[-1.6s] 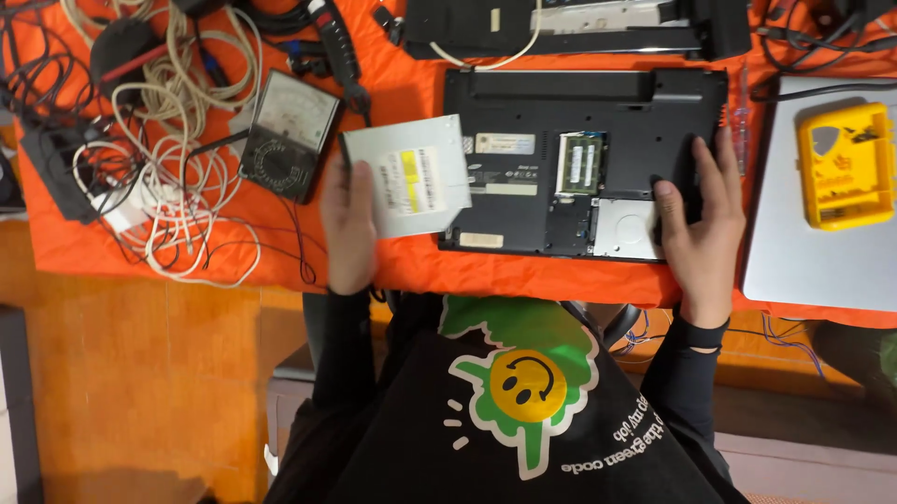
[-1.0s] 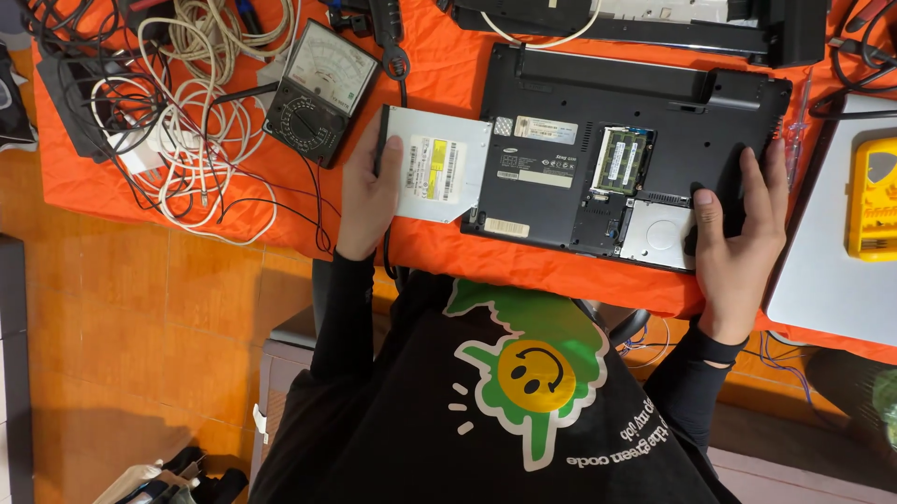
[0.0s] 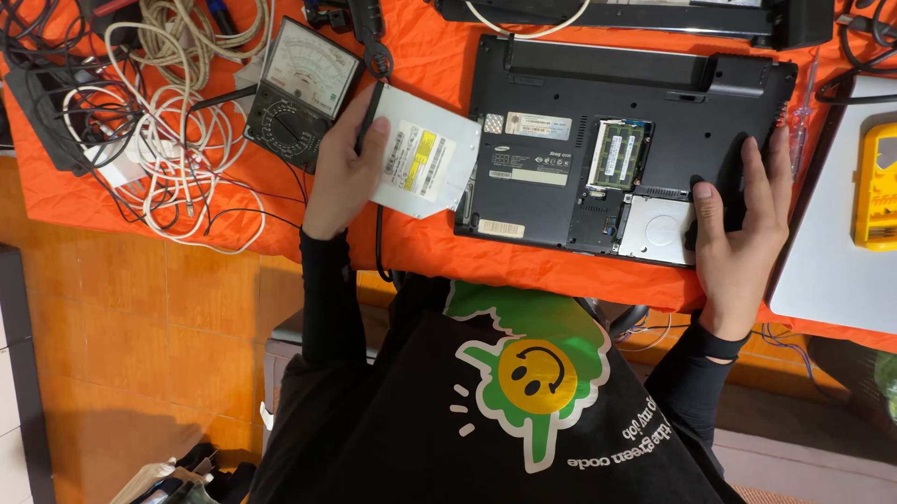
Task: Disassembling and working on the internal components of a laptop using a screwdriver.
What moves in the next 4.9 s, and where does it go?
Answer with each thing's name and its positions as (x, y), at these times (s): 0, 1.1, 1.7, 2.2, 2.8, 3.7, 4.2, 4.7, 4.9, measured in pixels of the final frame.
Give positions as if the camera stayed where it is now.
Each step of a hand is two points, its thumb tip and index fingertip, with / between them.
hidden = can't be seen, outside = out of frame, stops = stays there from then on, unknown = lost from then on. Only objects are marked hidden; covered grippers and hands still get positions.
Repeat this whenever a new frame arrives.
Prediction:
silver optical disc drive: (422, 154) (429, 164) (397, 167) (505, 238) (527, 207) (433, 185) (428, 173) (433, 174) (435, 179)
left hand: (386, 123)/(387, 88) (393, 135)/(391, 104) (350, 145)/(354, 117) (446, 254)/(451, 239) (529, 281)/(465, 167) (445, 245)/(445, 140) (435, 247)/(457, 142) (433, 246)/(467, 143) (429, 249)/(469, 150)
right hand: (700, 186)/(746, 149) (699, 191)/(744, 155) (705, 191)/(752, 155) (607, 218)/(572, 181) (580, 214)/(586, 166) (625, 218)/(661, 152) (779, 210)/(818, 178) (765, 205)/(797, 168) (767, 206)/(799, 169)

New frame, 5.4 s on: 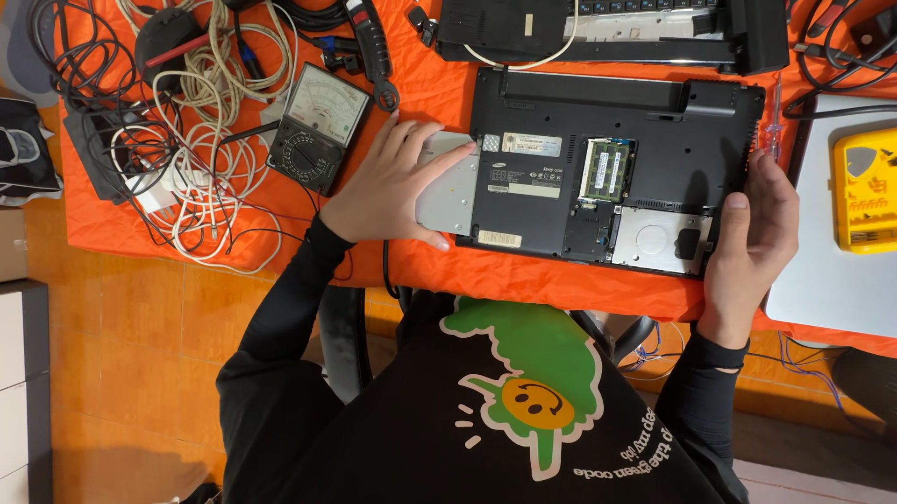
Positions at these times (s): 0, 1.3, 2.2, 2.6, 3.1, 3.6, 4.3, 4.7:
silver optical disc drive: (439, 183) (449, 177) (468, 179) (471, 177) hidden hidden hidden hidden
left hand: (447, 252)/(470, 147) (378, 154)/(414, 102) (439, 190)/(443, 142) (454, 194)/(453, 145) (460, 200)/(464, 153) (482, 208)/(460, 150) (527, 214)/(475, 142) (543, 261)/(479, 164)
right hand: (737, 195)/(763, 159) (740, 189)/(763, 155) (734, 194)/(759, 158) (732, 190)/(759, 156) (726, 190)/(753, 156) (722, 193)/(748, 157) (734, 200)/(763, 159) (806, 208)/(846, 190)

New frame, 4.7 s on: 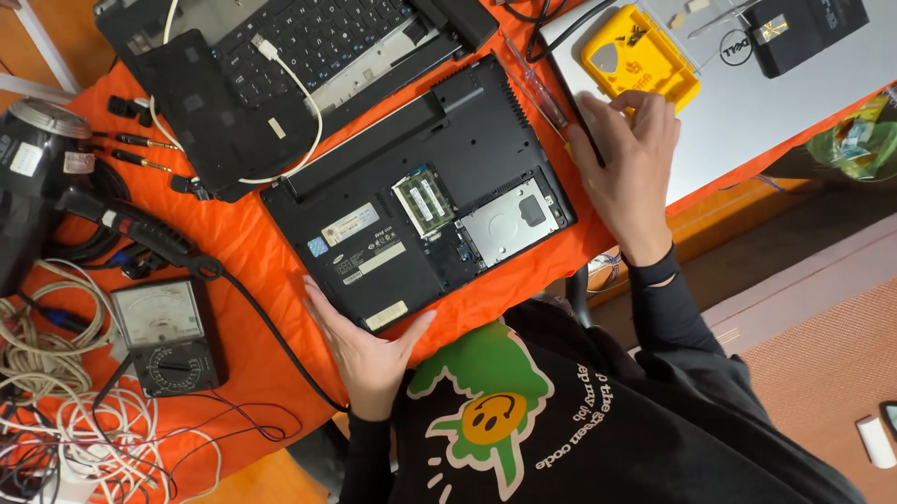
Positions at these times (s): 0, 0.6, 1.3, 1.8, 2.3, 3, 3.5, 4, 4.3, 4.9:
yellow-handled screwdriver: hidden (592, 161) outside (889, 136) (869, 121) (858, 116) (835, 107) (691, 95) (560, 152) (493, 173)
left hand: (428, 311)/(307, 284) (427, 311)/(311, 286) (427, 321)/(311, 290) (425, 327)/(312, 296) (423, 329)/(314, 296) (424, 328)/(313, 296) (426, 314)/(312, 281) (432, 287)/(315, 263) stops
right hand: (577, 132)/(589, 102) (595, 181)/(605, 157) outside outside outside outside outside/(894, 92) (762, 109)/(720, 114) (616, 146)/(597, 111) (514, 172)/(521, 149)

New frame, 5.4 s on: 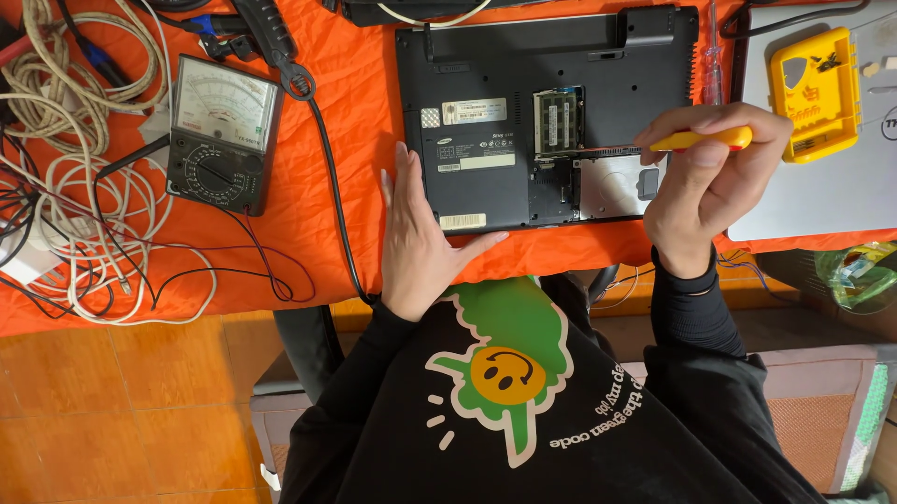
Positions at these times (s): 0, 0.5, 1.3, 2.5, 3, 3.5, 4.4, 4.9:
yellow-handled screwdriver: (670, 143) (659, 144) (571, 170) (589, 147) (555, 149) (580, 140) (573, 137) (572, 136)
left hand: (502, 233)/(407, 155) (502, 233)/(408, 153) (497, 254)/(401, 171) unknown
right hand: (712, 147)/(709, 131) (697, 153)/(698, 132) (564, 171)/(580, 137) (574, 155)/(583, 120) (550, 161)/(532, 141) (582, 142)/(564, 120) (571, 145)/(560, 117) (556, 146)/(563, 115)

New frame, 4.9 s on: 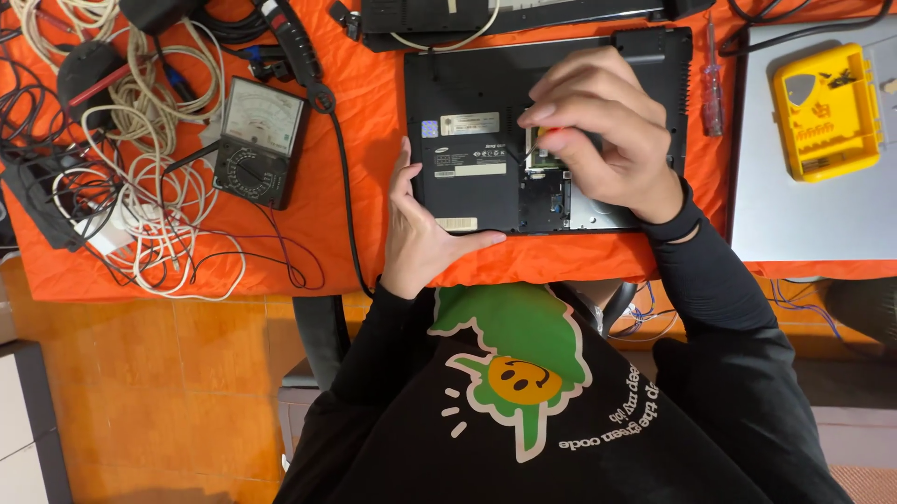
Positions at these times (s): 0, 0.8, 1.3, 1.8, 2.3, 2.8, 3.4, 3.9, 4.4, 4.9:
yellow-handled screwdriver: (545, 137) (539, 142) (539, 137) (535, 144) (539, 143) (538, 150) (532, 154) (542, 143) (733, 137) (690, 163)
black Samsung laptop: (547, 134) (547, 134) (547, 134) (547, 134) (547, 134) (547, 134) (547, 134) (547, 134) (547, 134) (518, 102)
left hand: (500, 233)/(419, 165) (500, 237)/(417, 164) (501, 239)/(420, 150) (500, 239)/(428, 150) (500, 238)/(427, 151) (499, 239)/(426, 152) (497, 241)/(426, 154) (496, 241)/(425, 154) (491, 243)/(418, 148) (428, 195)/(394, 142)
right hand: (531, 146)/(537, 118) (532, 153)/(539, 125) (522, 152)/(533, 128) (524, 152)/(534, 130) (520, 159)/(532, 131) (520, 156)/(534, 131) (521, 170)/(527, 143) (535, 158)/(538, 123) (733, 124)/(717, 106) (655, 145)/(663, 143)

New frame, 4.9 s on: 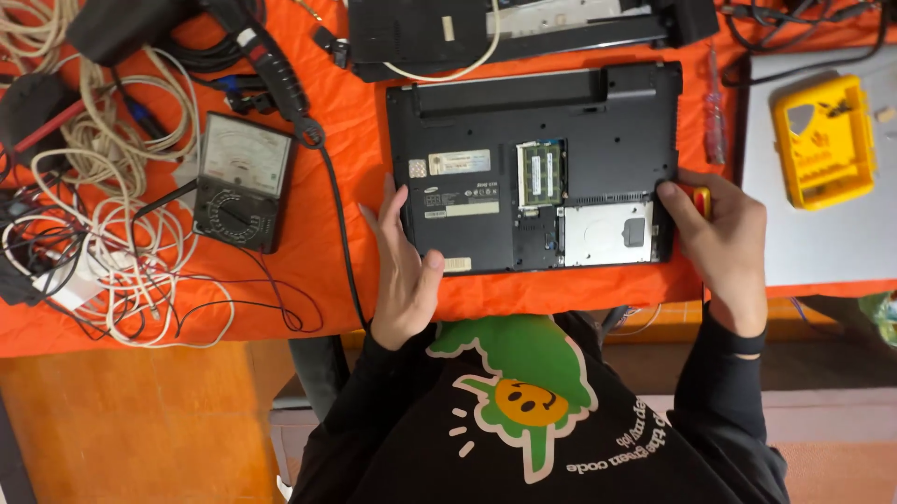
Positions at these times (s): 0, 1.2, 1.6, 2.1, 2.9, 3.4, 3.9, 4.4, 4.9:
yellow-handled screwdriver: (702, 207) (688, 217) (691, 223) (704, 234) (824, 215) (722, 186) stops
black Samsung laptop: (534, 172) (531, 171) (526, 166) (534, 163) (543, 167) (545, 166) (551, 171) (554, 182) (579, 196)
left hand: (438, 252)/(397, 190) (451, 259)/(401, 203) (484, 282)/(403, 205) (480, 282)/(398, 210) (484, 291)/(407, 218) (488, 288)/(413, 224) (487, 286)/(412, 222) (491, 295)/(396, 214) (480, 271)/(402, 209)
right hand: (665, 185)/(672, 179) (650, 196)/(655, 190) (654, 201)/(664, 187) (703, 203)/(688, 182) (851, 237)/(872, 251) (702, 224)/(720, 217) (648, 255)/(701, 189) (661, 252)/(697, 198) (506, 501)/(461, 492)

